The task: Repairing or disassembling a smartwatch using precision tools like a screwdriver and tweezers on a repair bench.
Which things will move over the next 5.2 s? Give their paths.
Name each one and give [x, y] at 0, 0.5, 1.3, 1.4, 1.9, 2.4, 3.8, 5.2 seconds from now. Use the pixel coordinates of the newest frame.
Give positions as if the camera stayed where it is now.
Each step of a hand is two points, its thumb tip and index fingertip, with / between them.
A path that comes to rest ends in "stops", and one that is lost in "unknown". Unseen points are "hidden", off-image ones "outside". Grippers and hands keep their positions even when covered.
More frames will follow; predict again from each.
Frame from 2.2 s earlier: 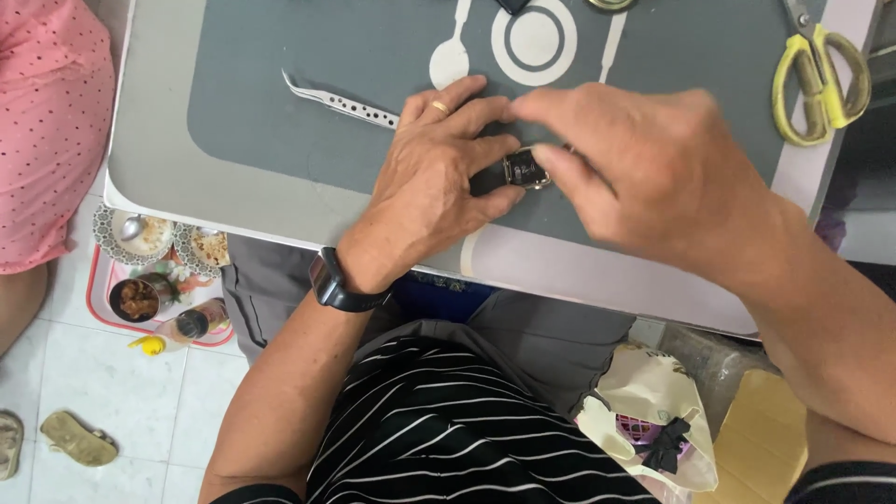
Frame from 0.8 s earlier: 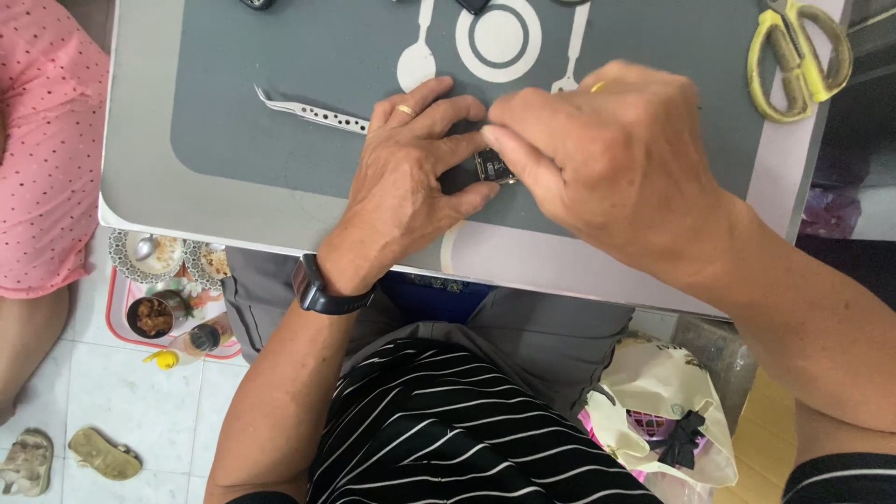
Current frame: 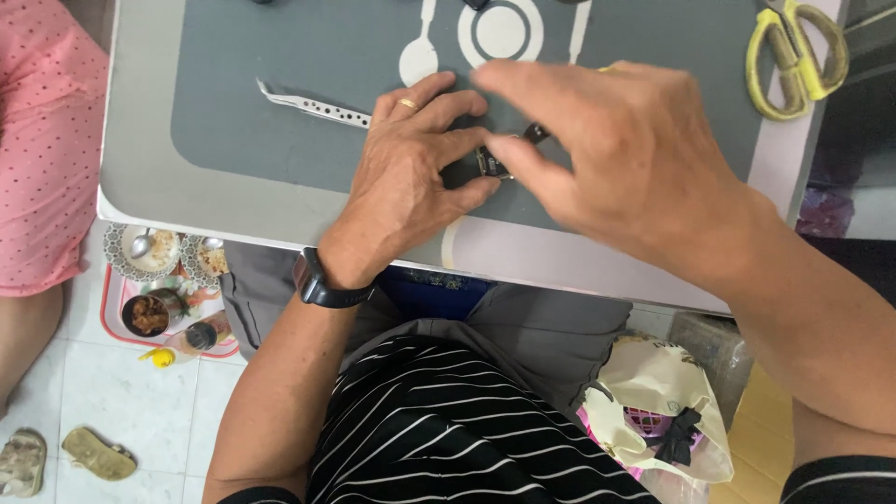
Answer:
small dark precision screwdriver: [535, 134] [528, 144] [537, 138] [540, 138] [552, 135] [540, 107] [581, 41] hidden
left hand: [495, 183]/[492, 148] [496, 183]/[490, 145] [497, 179]/[491, 143] [495, 171]/[503, 127] [499, 185]/[491, 133] [503, 137]/[505, 119] [517, 111]/[523, 82] [527, 101]/[519, 87]
right hand: [495, 131]/[483, 76] [543, 146]/[473, 95] [532, 133]/[478, 103] [523, 148]/[463, 116] [514, 123]/[512, 96] [551, 90]/[504, 65] [559, 16]/[569, 13] [595, 1]/outside

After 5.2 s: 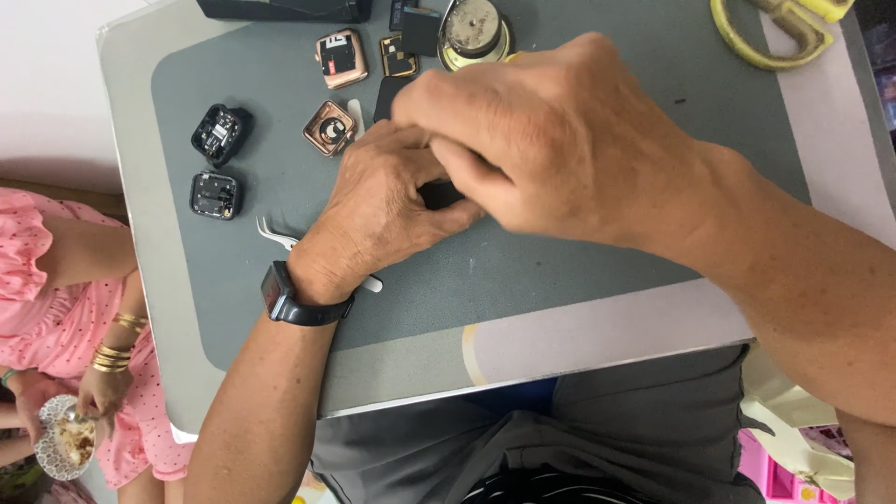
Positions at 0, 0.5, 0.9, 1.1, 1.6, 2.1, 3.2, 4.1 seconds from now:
left hand: [475, 193]/[462, 184] [482, 195]/[473, 172] [486, 198]/[470, 178] [477, 191]/[457, 188] [484, 195]/[449, 189] [477, 181]/[438, 194] [475, 188]/[438, 197] [484, 197]/[451, 191]
right hand: [467, 106]/[428, 127] [459, 103]/[469, 129] [464, 101]/[459, 125] [484, 114]/[427, 123] [451, 108]/[457, 121] [497, 130]/[428, 119] [482, 122]/[420, 127] [481, 110]/[445, 134]

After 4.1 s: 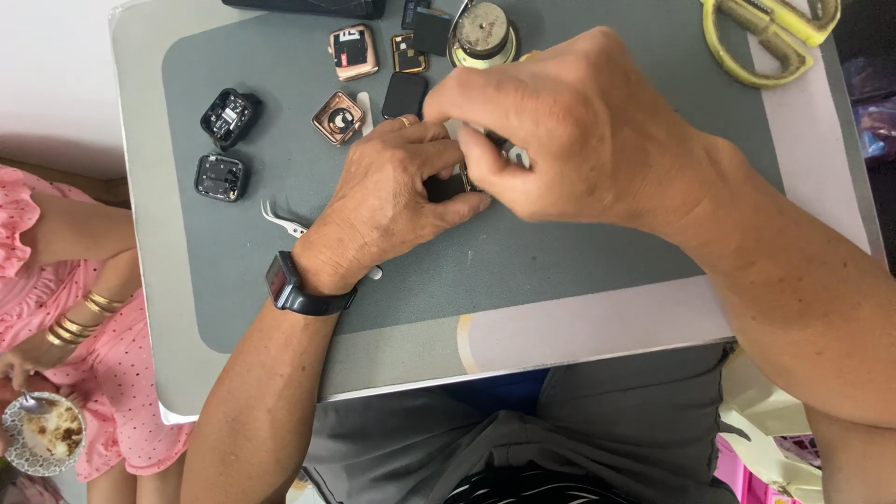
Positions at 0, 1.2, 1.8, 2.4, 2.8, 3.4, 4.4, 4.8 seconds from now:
left hand: [485, 193]/[453, 185] [486, 199]/[441, 187] [479, 198]/[468, 168] [484, 196]/[454, 185] [483, 199]/[476, 155] [483, 203]/[484, 157] [483, 202]/[474, 159] [481, 202]/[475, 160]
right hand: [489, 105]/[454, 125] [464, 132]/[446, 110] [508, 150]/[415, 129] [478, 116]/[445, 106] [487, 133]/[434, 102] [487, 130]/[440, 101] [493, 140]/[416, 115] [476, 147]/[439, 110]

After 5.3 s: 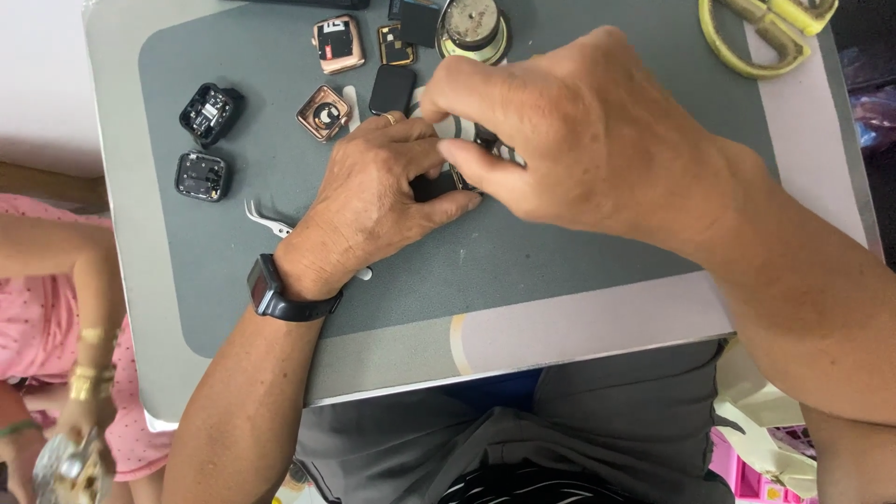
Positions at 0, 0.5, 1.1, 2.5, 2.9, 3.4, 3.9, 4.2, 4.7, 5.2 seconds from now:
left hand: [474, 193]/[438, 184] [480, 187]/[445, 180] [478, 194]/[443, 176] [478, 195]/[429, 184] [478, 194]/[455, 172] [476, 197]/[468, 151] [479, 194]/[435, 183] [476, 193]/[430, 184] [474, 196]/[466, 161] [478, 196]/[437, 181]
right hand: [464, 122]/[452, 116] [470, 118]/[441, 118] [468, 109]/[467, 120] [466, 125]/[414, 99] [473, 116]/[426, 94] [496, 146]/[394, 121] [459, 124]/[425, 94] [459, 123]/[429, 110] [493, 132]/[413, 105] [462, 132]/[425, 110]

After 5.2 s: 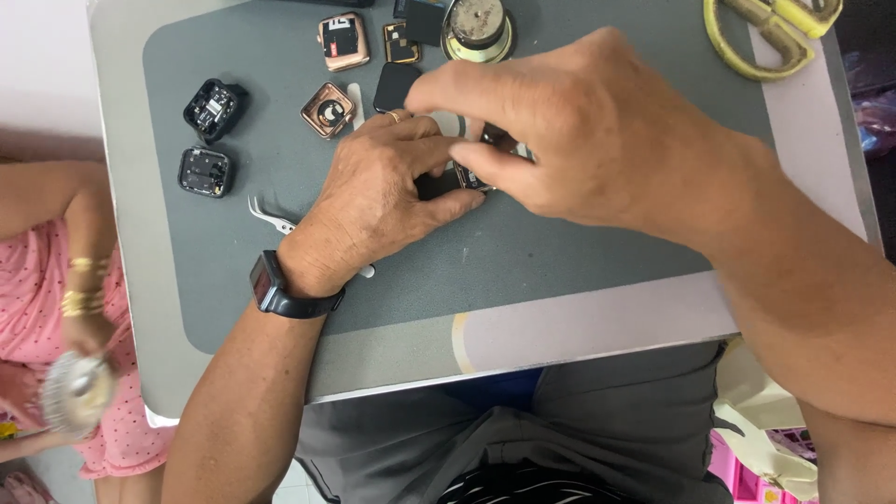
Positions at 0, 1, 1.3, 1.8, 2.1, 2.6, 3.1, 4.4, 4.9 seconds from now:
left hand: [480, 195]/[439, 180] [476, 194]/[469, 160] [479, 193]/[462, 164] [481, 193]/[433, 182] [478, 195]/[465, 157] [479, 194]/[440, 179] [478, 197]/[472, 156] [478, 193]/[429, 187] [477, 192]/[451, 177]
right hand: [466, 131]/[429, 109] [507, 146]/[409, 119] [505, 137]/[415, 111] [466, 123]/[440, 97] [469, 143]/[413, 99] [459, 105]/[452, 85] [498, 121]/[429, 85] [461, 103]/[451, 108] [478, 134]/[411, 107]

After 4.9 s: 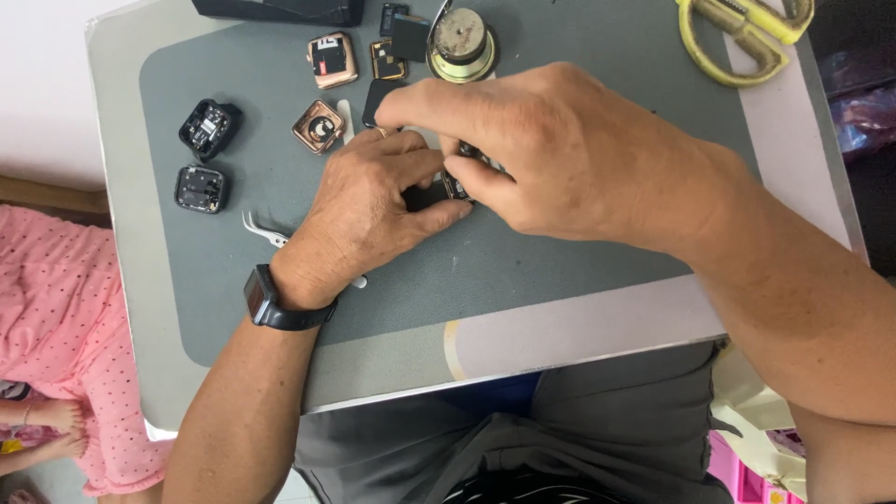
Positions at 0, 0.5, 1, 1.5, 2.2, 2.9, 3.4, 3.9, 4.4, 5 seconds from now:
left hand: [465, 202]/[439, 188] [466, 204]/[445, 182] [459, 201]/[444, 190] [457, 201]/[411, 210] [459, 205]/[415, 203] [460, 205]/[417, 200] [454, 204]/[450, 186] [461, 207]/[423, 199] [448, 201]/[437, 196] [458, 204]/[436, 194]
right hand: [459, 147]/[392, 124] [451, 157]/[415, 76] [482, 151]/[384, 122] [443, 127]/[435, 111] [436, 138]/[436, 128] [449, 124]/[437, 135] [471, 147]/[399, 123] [453, 120]/[431, 134] [476, 151]/[393, 131] [468, 146]/[379, 123]

